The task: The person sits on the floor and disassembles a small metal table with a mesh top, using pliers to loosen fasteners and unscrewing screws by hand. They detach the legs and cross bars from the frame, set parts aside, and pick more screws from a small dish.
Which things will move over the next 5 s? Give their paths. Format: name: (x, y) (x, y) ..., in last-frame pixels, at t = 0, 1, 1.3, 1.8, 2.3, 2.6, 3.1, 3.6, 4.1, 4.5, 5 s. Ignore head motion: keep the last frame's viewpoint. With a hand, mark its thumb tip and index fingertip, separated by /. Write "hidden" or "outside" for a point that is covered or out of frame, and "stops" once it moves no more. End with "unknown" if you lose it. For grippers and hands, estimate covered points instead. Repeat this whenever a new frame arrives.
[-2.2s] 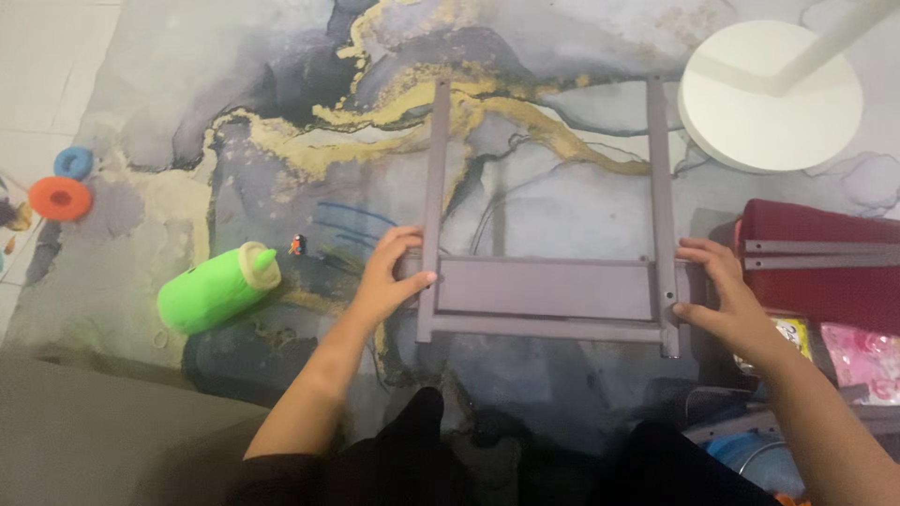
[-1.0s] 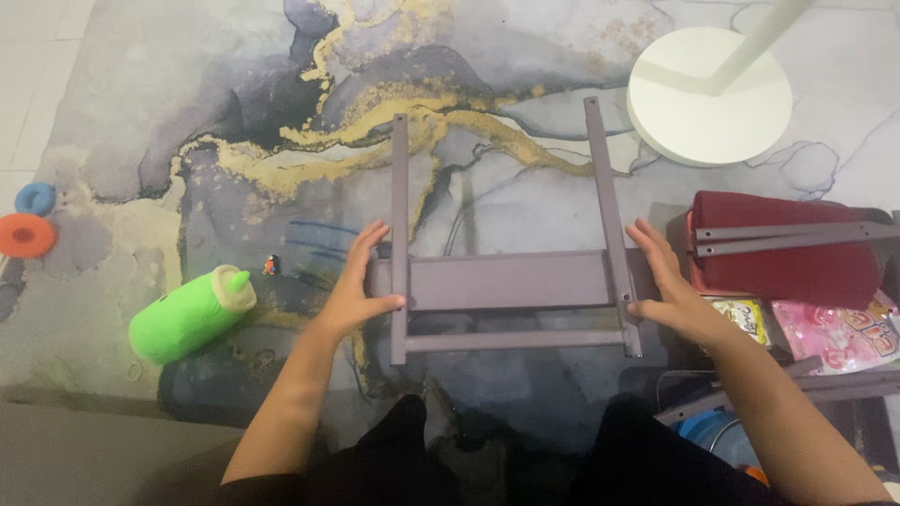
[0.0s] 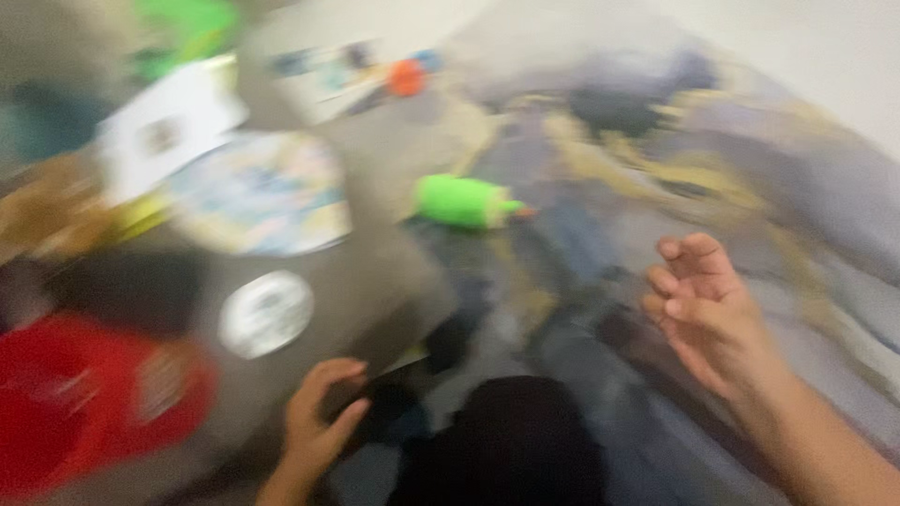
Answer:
left hand: (367, 402)/(361, 368) (341, 404)/(305, 366) (326, 398)/(298, 371) (276, 383)/(299, 356) (271, 383)/(304, 353) (263, 386)/(298, 353) (254, 387)/(292, 351) (262, 383)/(295, 350) (265, 384)/(299, 352) (272, 380)/(301, 359) (357, 402)/(366, 403)
right hand: (672, 309)/(686, 253) (318, 308)/(318, 297) (320, 305)/(319, 298) (303, 312)/(295, 303) (290, 309)/(285, 303) (308, 327)/(304, 314) (302, 324)/(297, 317) (288, 333)/(264, 330) (296, 332)/(283, 329) (291, 393)/(277, 380) (449, 367)/(442, 347)

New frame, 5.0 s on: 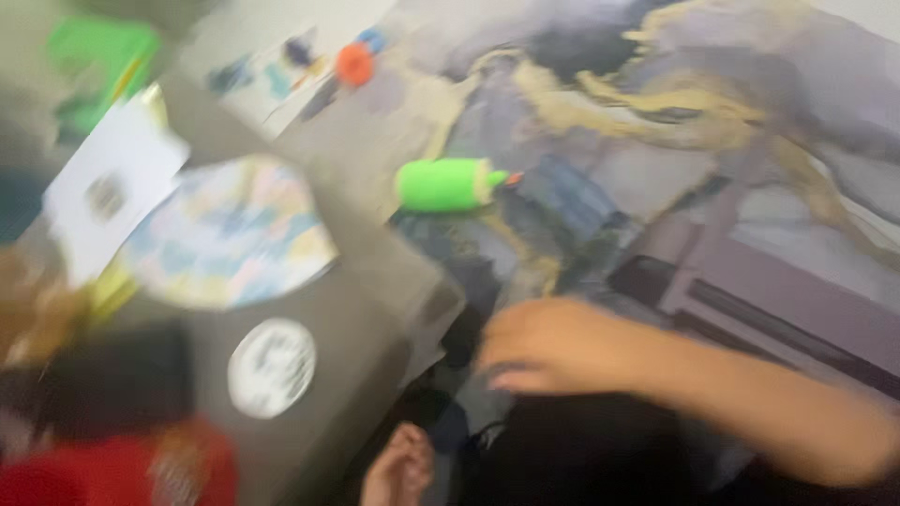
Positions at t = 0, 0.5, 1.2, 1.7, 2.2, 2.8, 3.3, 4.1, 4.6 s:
gray metal leg frame with crossbar: (773, 349) (773, 349) (773, 349) (773, 349) (747, 389) (762, 373) (783, 377) (777, 380) (769, 381)
left hand: (403, 438)/(412, 436) (678, 308)/(685, 308) (868, 306)/outside (889, 323)/outside (848, 452)/(849, 416) (853, 406)/(842, 403) (893, 404)/(879, 404) (868, 417)/(866, 412) (852, 413)/(846, 405)
right hand: (506, 392)/(492, 372) outside/(893, 381) outside outside outside outside outside outside outside

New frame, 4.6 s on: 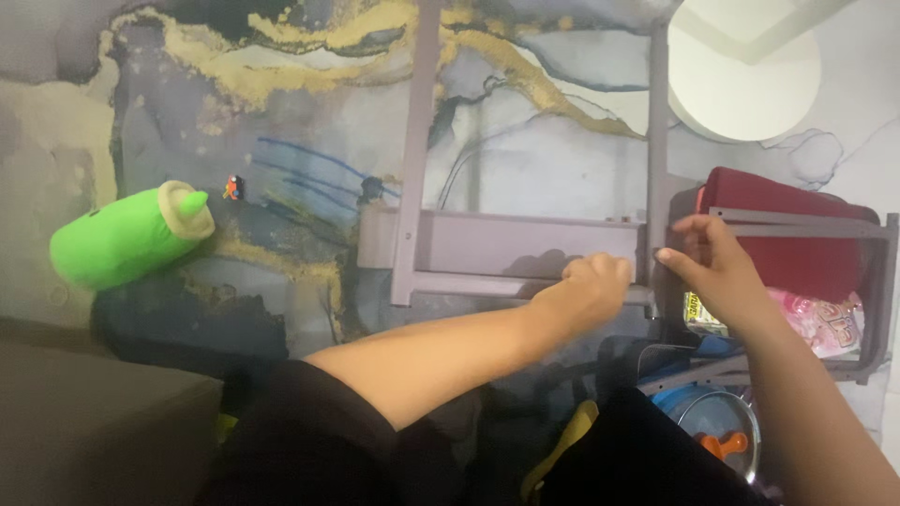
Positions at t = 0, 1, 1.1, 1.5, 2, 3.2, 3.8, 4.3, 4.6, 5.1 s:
gray metal mesh tray: (523, 243) (523, 243) (523, 243) (523, 243) (523, 243) (502, 263) (538, 141) (511, 188) (507, 192) (499, 196)
gray metal leg frame with crossbar: (527, 288) (533, 283) (533, 283) (533, 283) (533, 283) (532, 308) (497, 237) (479, 274) (469, 277) (481, 290)
left hand: (595, 279)/(589, 276) (612, 174)/(635, 176) (615, 169)/(638, 174) (616, 173)/(642, 172) (618, 171)/(643, 170) (634, 274)/(586, 229) (578, 259)/(562, 240) (560, 304)/(560, 279) (548, 298)/(544, 285) (547, 314)/(541, 300)
right hand: (663, 256)/(677, 232) (654, 252)/(656, 238) (661, 248)/(661, 234) (661, 210)/(650, 192) (659, 195)/(661, 182) (638, 276)/(642, 236) (599, 272)/(621, 252) (572, 283)/(579, 279) (564, 296)/(572, 291) (581, 281)/(571, 274)

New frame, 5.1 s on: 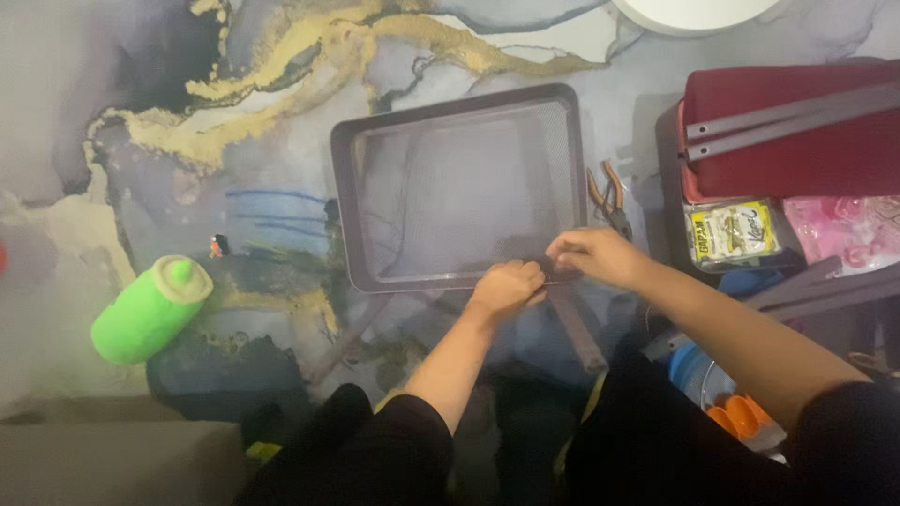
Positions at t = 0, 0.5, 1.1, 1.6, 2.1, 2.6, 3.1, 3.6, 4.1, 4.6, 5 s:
right hand: (563, 261)/(553, 253) (549, 264)/(545, 262) (552, 273)/(549, 261) (552, 272)/(550, 264) (557, 269)/(564, 269) (558, 272)/(562, 270) (556, 272)/(558, 269) (552, 276)/(554, 273) (548, 277)/(547, 272) (552, 277)/(555, 273) (549, 279)/(555, 274)

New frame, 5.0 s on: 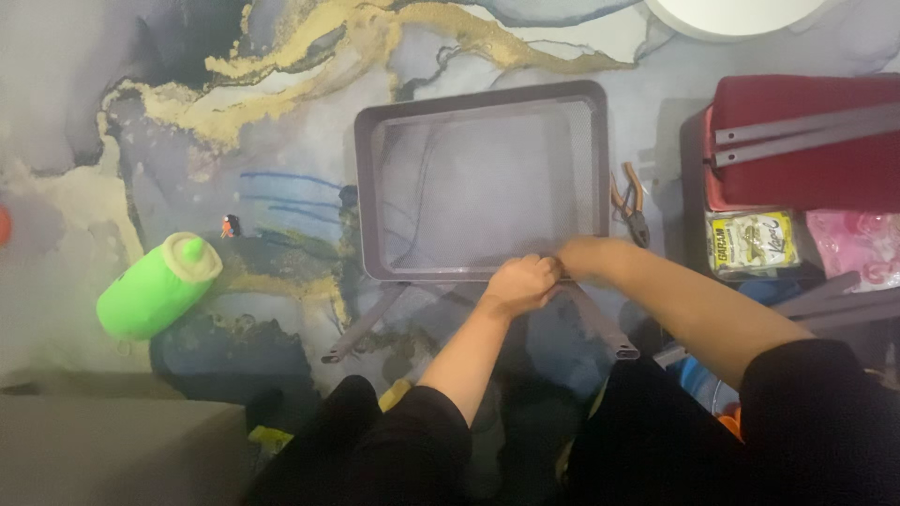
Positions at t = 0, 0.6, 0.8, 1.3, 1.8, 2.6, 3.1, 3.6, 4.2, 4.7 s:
gray metal mesh tray: (482, 183) (484, 182) (481, 182) (471, 192) (471, 192) (471, 192) (490, 185) (502, 185) (483, 152) (471, 153)
gray metal leg frame with crossbar: (484, 282) (484, 281) (473, 281) (473, 288) (473, 288) (473, 288) (502, 271) (532, 244) (524, 206) (516, 198)
handful of silver screws and nuts: hidden hidden hidden (513, 218) (470, 279) hidden hidden hidden hidden hidden
left hand: (556, 290)/(552, 275) (556, 290)/(553, 275) (554, 284)/(548, 271) (488, 173)/(539, 195) (389, 214)/(510, 213) (328, 230)/(329, 215) (413, 272)/(403, 261) (426, 275)/(412, 254) (402, 222)/(393, 214) (398, 215)/(391, 207)
right hand: (563, 277)/(569, 272) (566, 276)/(568, 271) (558, 254)/(559, 248) (572, 158)/(563, 154) (488, 308)/(470, 271) (437, 240)/(424, 223) (421, 273)/(436, 252) (422, 249)/(442, 227) (413, 221)/(405, 213) (414, 218)/(423, 199)

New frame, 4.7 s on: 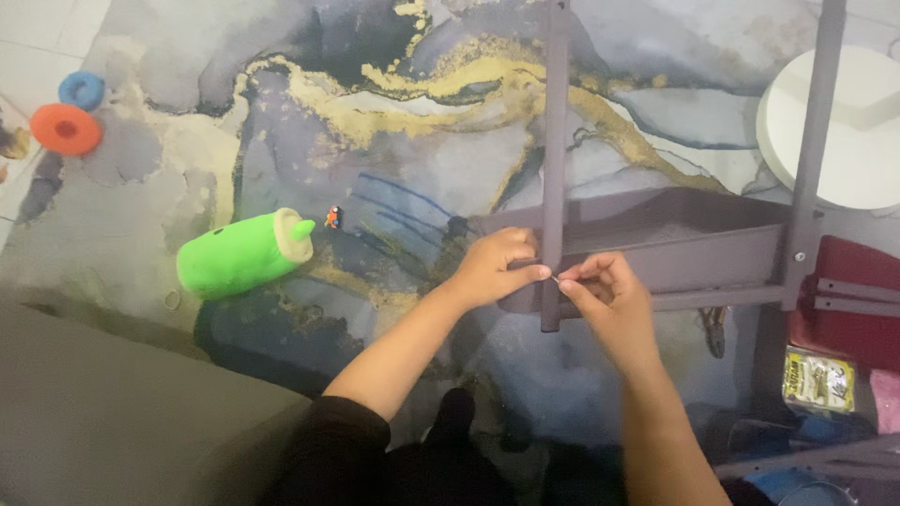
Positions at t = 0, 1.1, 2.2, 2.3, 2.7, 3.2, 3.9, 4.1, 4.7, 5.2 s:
gray metal mesh tray: (640, 246) (626, 247) (632, 250) (631, 249) (626, 252) (637, 270) (606, 235) (604, 240) (604, 240) (594, 249)
gray metal leg frame with crossbar: (672, 299) (677, 310) (665, 307) (664, 307) (662, 311) (653, 340) (597, 317) (595, 321) (585, 319) (594, 328)
silver screw: (555, 278) (576, 294) (555, 294) (554, 293) (552, 298) hidden hidden hidden hidden hidden
left hand: (547, 275)/(532, 264) (542, 267)/(522, 264) (532, 279)/(530, 273) (534, 278)/(533, 270) (547, 298)/(521, 276) (549, 317)/(526, 235) (508, 298)/(514, 260) (471, 235)/(492, 222) (501, 267)/(509, 242) (493, 313)/(496, 297)
right hand: (566, 283)/(581, 270) (579, 297)/(575, 279) (558, 293)/(564, 277) (557, 293)/(566, 278) (556, 296)/(575, 274) (570, 222)/(565, 217) (543, 264)/(537, 257) (542, 262)/(535, 255) (536, 250)/(537, 246) (532, 289)/(533, 283)

